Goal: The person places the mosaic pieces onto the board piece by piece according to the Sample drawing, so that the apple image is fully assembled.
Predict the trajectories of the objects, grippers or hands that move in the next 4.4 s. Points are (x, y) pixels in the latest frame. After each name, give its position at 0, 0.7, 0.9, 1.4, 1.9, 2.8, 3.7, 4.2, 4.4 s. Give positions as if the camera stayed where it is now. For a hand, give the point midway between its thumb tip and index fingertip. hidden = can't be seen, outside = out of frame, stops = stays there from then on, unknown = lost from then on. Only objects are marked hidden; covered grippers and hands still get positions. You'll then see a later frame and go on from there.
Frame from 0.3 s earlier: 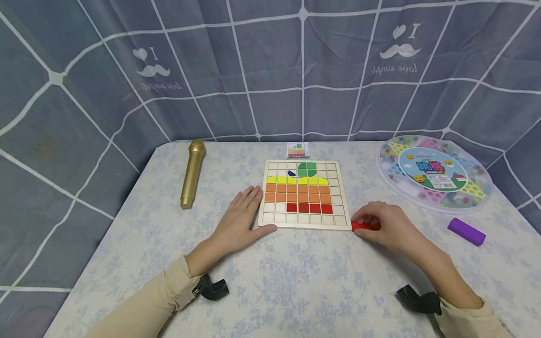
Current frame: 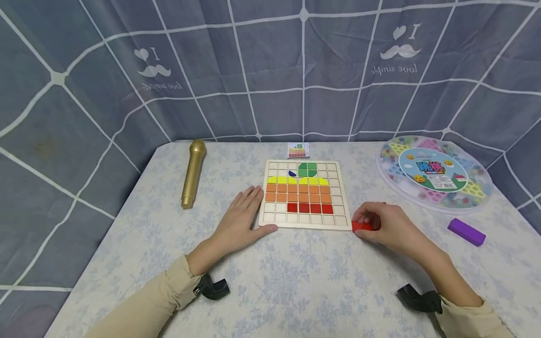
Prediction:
red quarter-circle tile: (358, 226) (332, 218) stops
red square tile: hidden hidden hidden hidden hidden (384, 216) (353, 205) (297, 199) (286, 202)
right hand: (354, 229) (332, 217) (330, 216) (328, 218) (325, 221) (378, 208) (351, 205) (294, 199) (281, 202)

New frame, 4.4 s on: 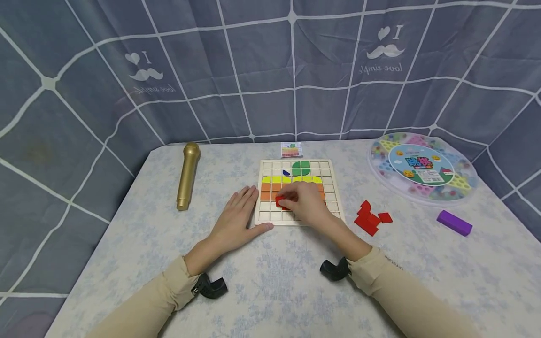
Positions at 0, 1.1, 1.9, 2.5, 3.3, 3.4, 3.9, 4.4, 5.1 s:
red square tile: (385, 218) (385, 218) (385, 217) (371, 211) (278, 203) (271, 204) (264, 205) stops
right hand: (275, 201) (288, 212) (377, 218) (367, 214) (275, 206) (269, 205) (262, 209) (300, 197) (358, 202)

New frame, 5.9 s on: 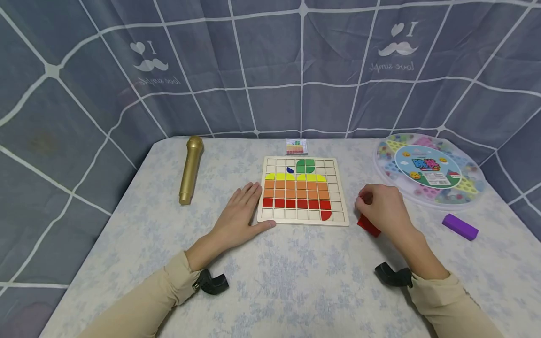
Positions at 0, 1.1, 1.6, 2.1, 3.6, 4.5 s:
red quarter-circle tile: (366, 198) (336, 198) (292, 204) (271, 211) stops
right hand: (358, 201) (333, 197) (289, 203) (268, 208) (344, 207) (359, 217)

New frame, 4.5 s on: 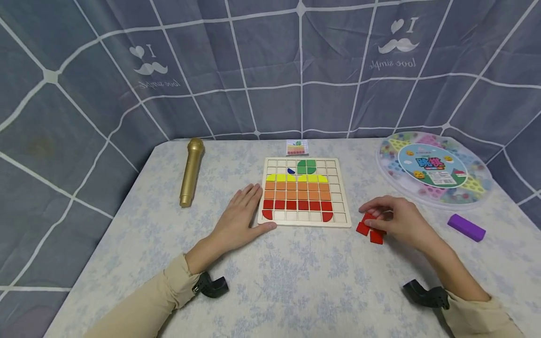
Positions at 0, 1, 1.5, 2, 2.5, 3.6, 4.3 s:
red square tile: (369, 218) (315, 211) (316, 216) stops
red square tile: (363, 229) (363, 229) (363, 229) (363, 229) (361, 227) (307, 215) (304, 216)
right hand: (362, 218) (310, 208) (310, 214) (343, 217) (356, 229) (302, 217) (332, 220)

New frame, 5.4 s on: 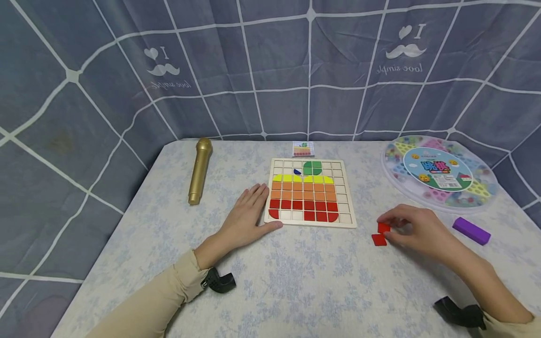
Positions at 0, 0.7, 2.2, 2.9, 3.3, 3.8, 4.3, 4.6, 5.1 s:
red square tile: (384, 227) (331, 211) hidden (298, 215) stops
red square tile: (379, 239) (379, 239) (379, 239) hidden hidden (376, 241) (343, 223) (307, 213) (285, 213)
right hand: (380, 230) (328, 213) (270, 217) (316, 219) (358, 231) (374, 245) (343, 227) (306, 216) (283, 216)

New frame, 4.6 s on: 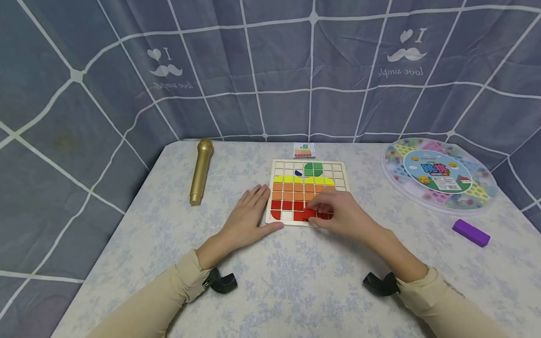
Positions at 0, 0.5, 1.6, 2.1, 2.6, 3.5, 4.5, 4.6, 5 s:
red square tile: (309, 214) (286, 214) (293, 216) stops
left hand: (272, 206) (272, 206) (276, 194) (276, 201) (280, 205) (278, 210) stops
right hand: (308, 217) (285, 216) (322, 186) (318, 187) (318, 186) (323, 212) (327, 210) (327, 209) (328, 202)

